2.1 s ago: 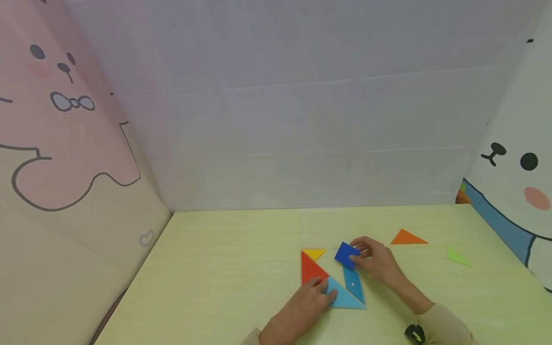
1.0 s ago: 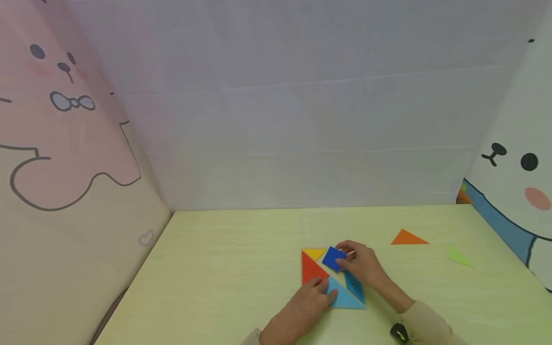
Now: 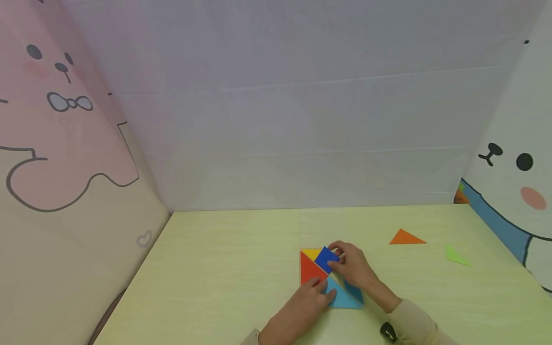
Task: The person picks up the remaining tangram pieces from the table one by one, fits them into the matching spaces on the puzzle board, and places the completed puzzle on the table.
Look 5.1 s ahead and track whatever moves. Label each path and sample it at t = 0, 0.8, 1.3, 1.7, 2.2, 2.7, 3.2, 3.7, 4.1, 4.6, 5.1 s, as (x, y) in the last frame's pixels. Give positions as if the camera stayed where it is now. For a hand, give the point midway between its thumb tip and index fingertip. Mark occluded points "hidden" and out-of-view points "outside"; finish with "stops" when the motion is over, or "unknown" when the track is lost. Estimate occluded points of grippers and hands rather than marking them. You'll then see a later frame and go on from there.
right hand: (328, 257) (329, 261) (327, 261) (326, 261) (325, 261) (330, 258) (341, 256) (352, 257) (357, 258) (365, 257) (380, 256)

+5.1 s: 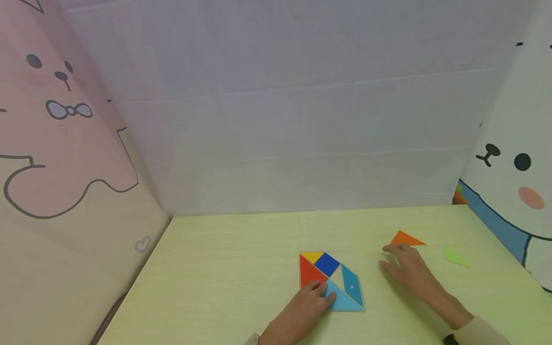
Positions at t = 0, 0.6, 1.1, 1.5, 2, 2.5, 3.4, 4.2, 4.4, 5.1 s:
small light green triangle tangram piece: (454, 258) (454, 258) (454, 258) (454, 258) (454, 258) (454, 258) (451, 255) (451, 252) (449, 252) (433, 253)
right hand: (380, 258) (402, 254) (419, 251) (436, 251) (451, 254) (453, 254) (452, 255) (446, 250) (445, 250) (431, 250)

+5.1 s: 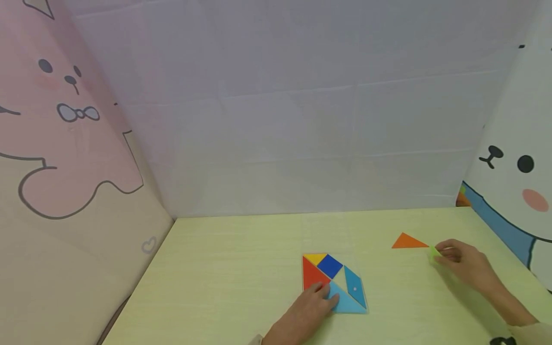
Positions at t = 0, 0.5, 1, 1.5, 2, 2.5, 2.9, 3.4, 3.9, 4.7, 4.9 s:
small light green triangle tangram piece: (436, 255) (424, 258) (412, 260) (398, 262) (385, 265) (370, 266) (360, 266) (349, 268) (343, 273) (341, 278) (341, 278)
right hand: (434, 252) (421, 251) (408, 252) (393, 254) (380, 254) (366, 255) (357, 256) (346, 259) (339, 266) (336, 272) (336, 272)

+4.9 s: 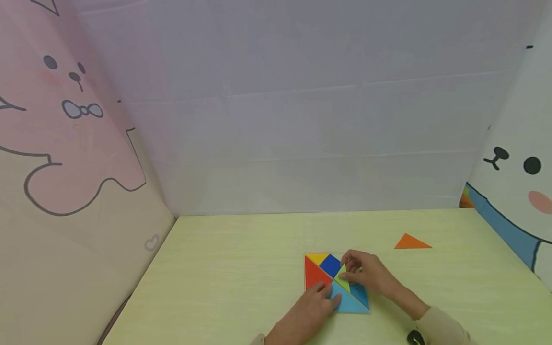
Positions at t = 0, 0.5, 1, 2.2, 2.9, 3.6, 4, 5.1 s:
right hand: (339, 272) (339, 273) (340, 271) (346, 266) (359, 261) (376, 254) (385, 249) (399, 246)

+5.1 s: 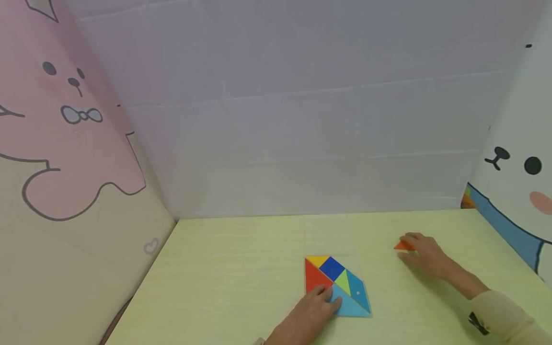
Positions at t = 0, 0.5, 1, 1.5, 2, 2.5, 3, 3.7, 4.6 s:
orange triangle tangram piece: (409, 245) (409, 246) (408, 246) (407, 246) (405, 247) (400, 249) (391, 251) (376, 253) (359, 258)
right hand: (399, 248) (401, 248) (403, 246) (404, 246) (400, 244) (393, 246) (384, 246) (370, 248) (353, 253)

